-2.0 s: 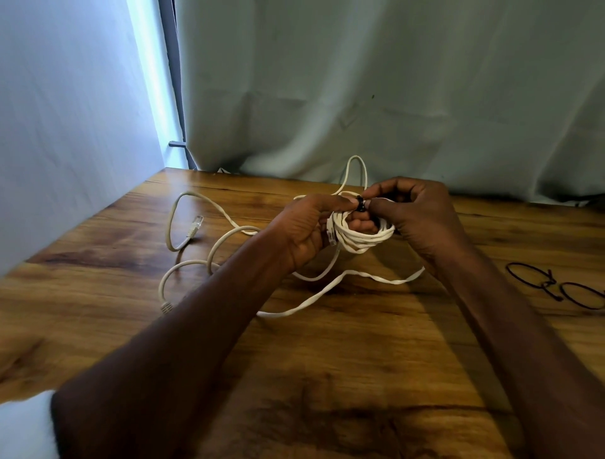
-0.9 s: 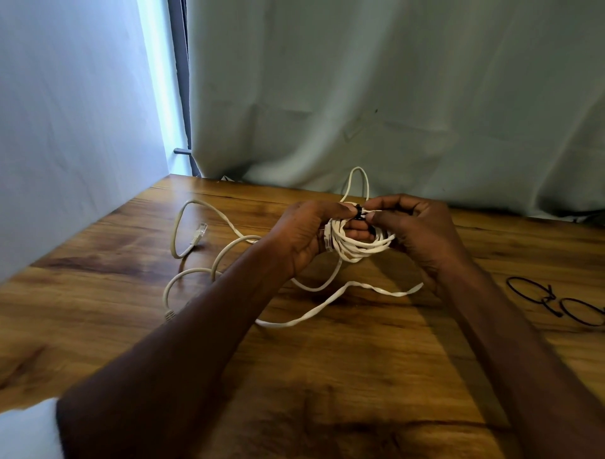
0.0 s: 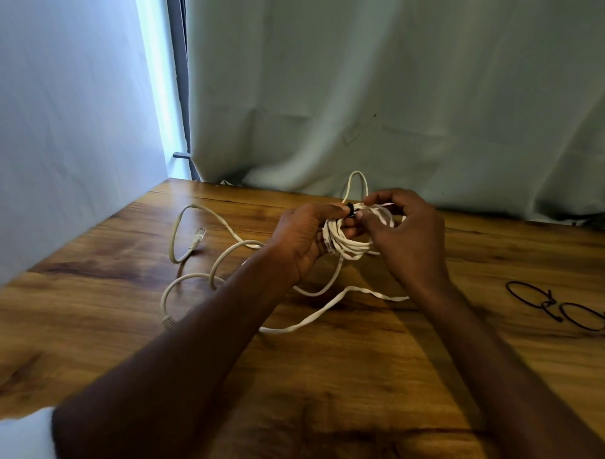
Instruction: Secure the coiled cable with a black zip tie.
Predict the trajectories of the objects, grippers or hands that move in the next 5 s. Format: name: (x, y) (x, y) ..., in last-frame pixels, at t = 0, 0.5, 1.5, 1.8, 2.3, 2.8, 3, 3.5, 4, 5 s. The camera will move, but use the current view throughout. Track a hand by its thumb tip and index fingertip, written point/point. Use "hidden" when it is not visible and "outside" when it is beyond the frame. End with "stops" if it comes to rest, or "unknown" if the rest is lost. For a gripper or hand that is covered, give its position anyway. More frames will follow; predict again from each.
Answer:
black zip tie: (352, 209) (357, 213) (359, 216) (358, 215) (351, 213) (358, 218) (360, 218) (361, 213) (364, 219) (359, 217)
left hand: (344, 216)/(350, 214) (352, 218)/(354, 216) (357, 222)/(357, 216) (356, 220)/(355, 214) (351, 220)/(352, 214) (357, 225)/(355, 217) (359, 226)/(357, 217) (357, 220)/(363, 214) stops
right hand: (364, 211)/(367, 201) (366, 218)/(379, 209) (369, 214)/(376, 210) (368, 212)/(374, 208) (357, 213)/(359, 205) (359, 218)/(373, 219) (364, 221)/(375, 217) (370, 215)/(376, 212) (370, 224)/(381, 217) (371, 217)/(374, 209)

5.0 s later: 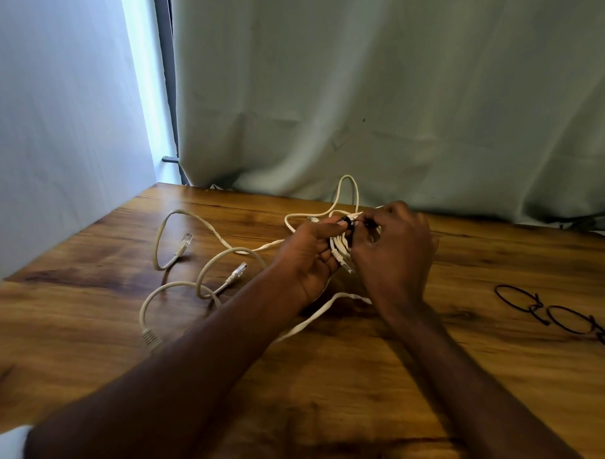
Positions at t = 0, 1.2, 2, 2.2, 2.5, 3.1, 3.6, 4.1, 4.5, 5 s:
coiled white cable: (343, 246) (347, 257) (349, 264) (347, 259) (345, 252) (345, 248) (343, 251) (345, 251) (348, 250) (342, 242)
black zip tie: (348, 223) (352, 230) (354, 234) (350, 232) (350, 227) (349, 225) (351, 226) (353, 226) (355, 223) (347, 217)
left hand: (346, 232)/(352, 225) (350, 240)/(350, 229) (352, 244)/(351, 235) (349, 242)/(348, 232) (345, 235)/(347, 227) (345, 229)/(343, 226) (346, 233)/(343, 228) (346, 236)/(344, 230) (349, 233)/(348, 226) (340, 226)/(341, 220)
right hand: (360, 224)/(362, 216) (363, 233)/(371, 223) (362, 239)/(372, 229) (361, 234)/(365, 227) (359, 228)/(363, 219) (360, 218)/(359, 208) (359, 225)/(359, 219) (362, 224)/(359, 219) (365, 219)/(365, 204) (358, 223)/(357, 209)

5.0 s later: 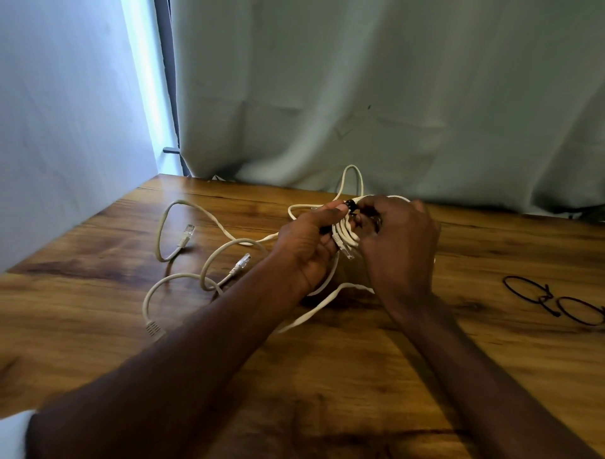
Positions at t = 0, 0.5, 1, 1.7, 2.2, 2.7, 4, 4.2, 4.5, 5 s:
coiled white cable: (347, 232) (354, 235) (357, 233) (352, 233) (372, 222) (370, 229) (365, 242) (367, 244) (369, 239) (366, 231)
black zip tie: (352, 206) (360, 206) (361, 203) (356, 206) (362, 198) (360, 203) (359, 216) (360, 218) (363, 212) (358, 203)
left hand: (345, 215)/(345, 210) (352, 217)/(355, 211) (354, 215)/(360, 205) (350, 217)/(354, 206) (353, 211)/(362, 202) (351, 215)/(360, 205) (342, 223)/(357, 215) (344, 223)/(357, 214) (349, 217)/(359, 209) (344, 213)/(360, 204)
right hand: (363, 212)/(363, 198) (379, 211)/(379, 200) (383, 207)/(382, 199) (371, 212)/(368, 204) (381, 204)/(379, 174) (377, 204)/(370, 189) (371, 215)/(366, 203) (368, 220)/(365, 205) (367, 218)/(364, 200) (369, 211)/(362, 193)

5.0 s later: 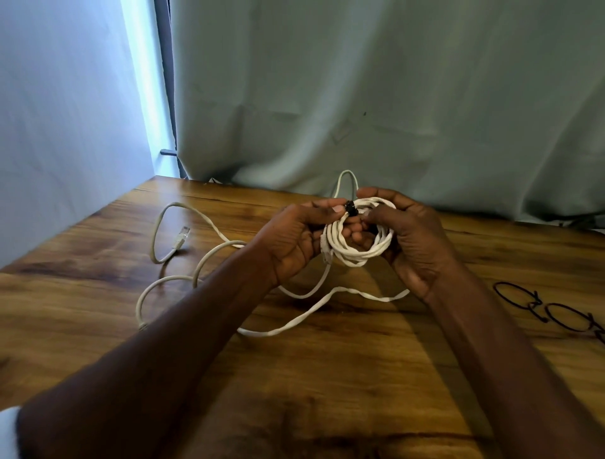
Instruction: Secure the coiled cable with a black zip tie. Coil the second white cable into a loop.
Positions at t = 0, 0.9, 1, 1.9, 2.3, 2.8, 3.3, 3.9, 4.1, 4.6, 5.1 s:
coiled white cable: (358, 236) (361, 245) (353, 239) (347, 229) (353, 223) (375, 226) (520, 343) (534, 352) stops
black zip tie: (351, 208) (355, 219) (349, 213) (346, 200) (365, 196) (380, 202) (563, 334) (566, 347) (566, 347) hidden hidden
twisted white ethernet cable: (337, 290) (337, 290) (337, 290) (337, 290) (337, 290) (337, 290) (337, 290) (358, 301) (324, 210) (313, 170) (308, 167)
left hand: (337, 218)/(354, 209) (341, 223)/(353, 215) (335, 217)/(345, 210) (346, 220)/(344, 200) (343, 226)/(341, 212) (353, 209)/(337, 210) (399, 286)/(389, 258) (331, 300)/(324, 290) (322, 209)/(320, 195) (294, 174)/(274, 203) (302, 180)/(277, 204)
right hand: (362, 216)/(356, 198) (360, 224)/(355, 209) (356, 217)/(351, 203) (369, 213)/(362, 190) (377, 219)/(377, 199) (401, 217)/(399, 211) (599, 343)/(599, 344) (438, 270)/(424, 256) (326, 220)/(316, 182) (359, 198)/(357, 189) (341, 169)/(327, 164)

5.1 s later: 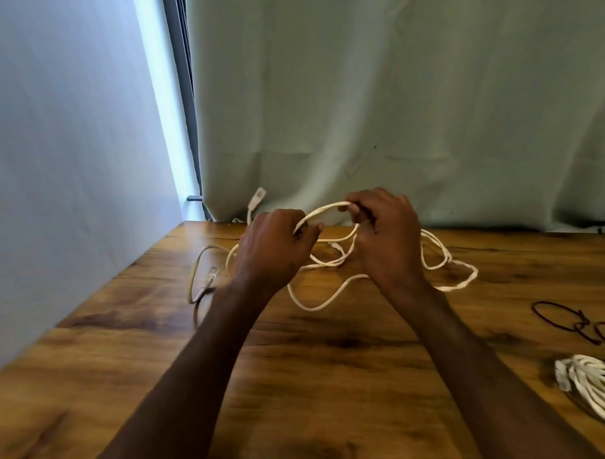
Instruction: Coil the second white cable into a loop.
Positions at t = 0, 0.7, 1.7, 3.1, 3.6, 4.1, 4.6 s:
twisted white ethernet cable: (326, 207) (332, 186) (303, 242) (307, 230) (316, 200) (249, 200) (291, 233)
left hand: (322, 221)/(300, 247) (302, 202)/(303, 239) (309, 210)/(318, 250) (298, 212)/(310, 240) (286, 186)/(290, 198) (214, 170)/(230, 176) (287, 205)/(292, 230)
right hand: (358, 207)/(344, 204) (376, 213)/(364, 214) (312, 231)/(314, 229) (305, 224)/(311, 224) (339, 211)/(336, 222) (310, 268)/(291, 242) (300, 229)/(297, 213)

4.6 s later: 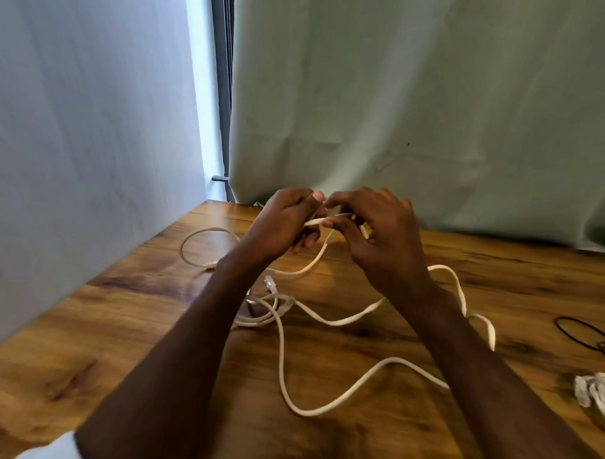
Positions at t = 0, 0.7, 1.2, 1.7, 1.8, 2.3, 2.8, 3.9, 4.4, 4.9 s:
twisted white ethernet cable: (317, 221) (333, 220) (314, 192) (301, 218) (311, 197) (297, 210) (297, 206) (307, 205) (313, 181) (319, 202)
left hand: (317, 192)/(318, 218) (327, 188)/(320, 210) (285, 176)/(285, 184) (289, 170)/(305, 192) (316, 187)/(313, 208) (292, 180)/(288, 200) (280, 172)/(277, 196) (283, 191)/(291, 201) (259, 188)/(281, 208) (307, 178)/(316, 204)
right hand: (330, 217)/(328, 201) (347, 213)/(337, 204) (346, 224)/(344, 228) (321, 247)/(308, 233) (325, 238)/(318, 218) (362, 236)/(348, 232) (377, 225)/(368, 192) (370, 218)/(371, 256) (393, 219)/(393, 197) (390, 209)/(391, 196)

